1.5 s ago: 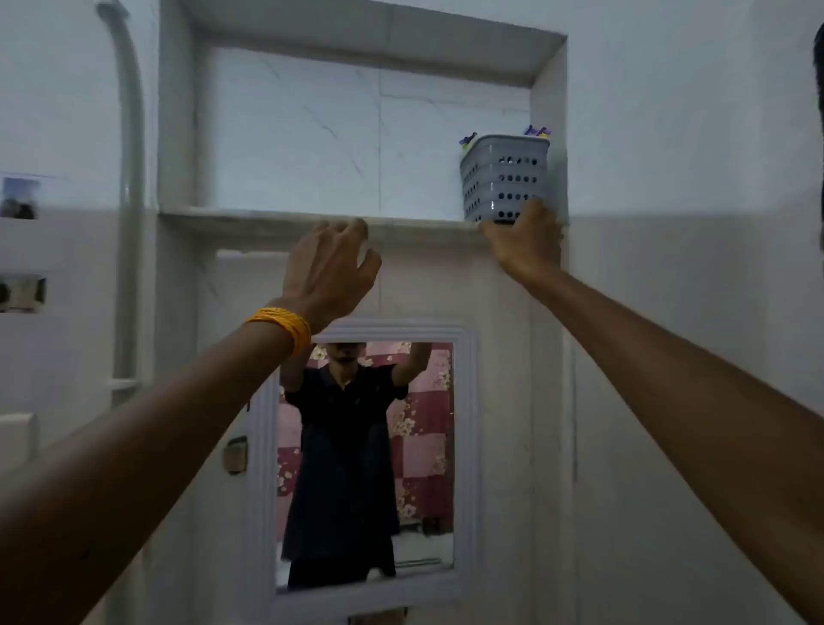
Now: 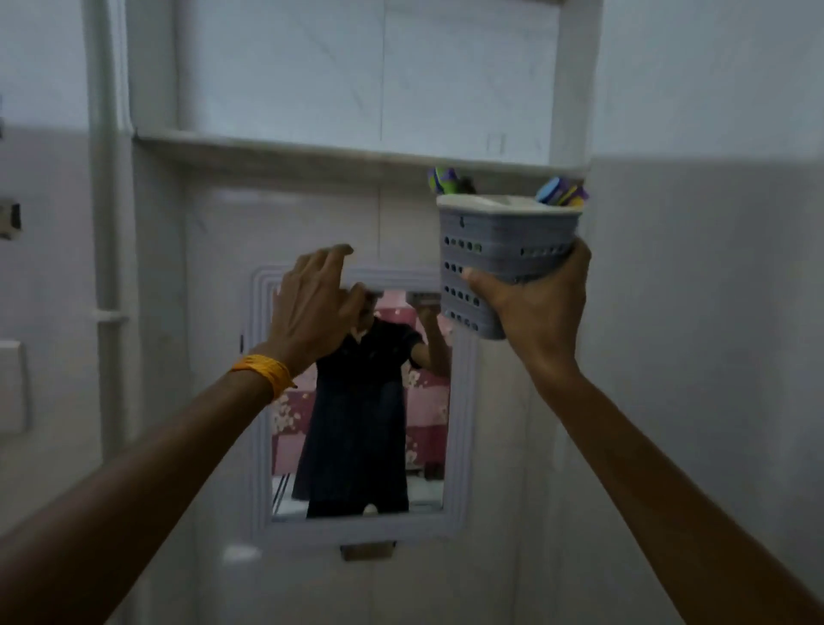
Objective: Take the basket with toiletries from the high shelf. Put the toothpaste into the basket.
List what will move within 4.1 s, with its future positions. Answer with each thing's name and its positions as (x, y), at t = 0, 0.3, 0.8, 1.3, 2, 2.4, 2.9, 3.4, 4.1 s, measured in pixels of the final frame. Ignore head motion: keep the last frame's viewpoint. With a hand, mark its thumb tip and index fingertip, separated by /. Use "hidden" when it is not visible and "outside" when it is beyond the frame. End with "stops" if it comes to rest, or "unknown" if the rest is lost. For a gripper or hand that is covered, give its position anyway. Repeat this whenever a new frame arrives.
grey perforated toothbrush basket: (505, 262) (485, 481) outside outside outside outside outside outside outside
left hand: (361, 285)/(348, 256) (338, 497)/(333, 455) outside outside outside outside outside outside outside
right hand: (466, 276)/(548, 238) (444, 503)/(515, 456) outside outside outside outside outside outside outside

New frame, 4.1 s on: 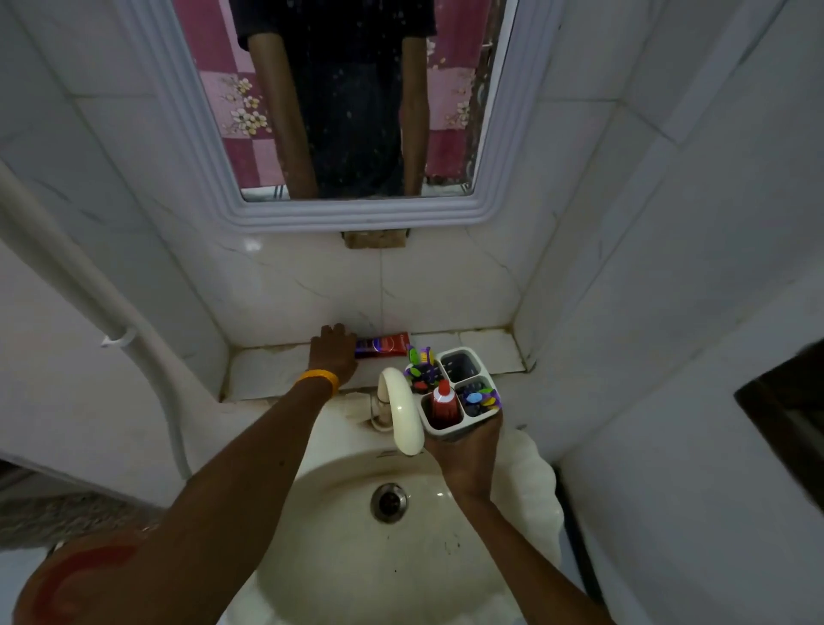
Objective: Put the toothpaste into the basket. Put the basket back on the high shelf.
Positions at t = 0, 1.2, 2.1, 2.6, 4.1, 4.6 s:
grey perforated toothbrush basket: (455, 393) (459, 395) (459, 398) (459, 401) outside hidden
purple and red toothpaste tube with white cap: (379, 345) (458, 337) (462, 346) (466, 367) hidden hidden
left hand: (351, 361)/(349, 340) (439, 321)/(456, 304) (443, 326)/(460, 317) (461, 366)/(470, 369) unknown

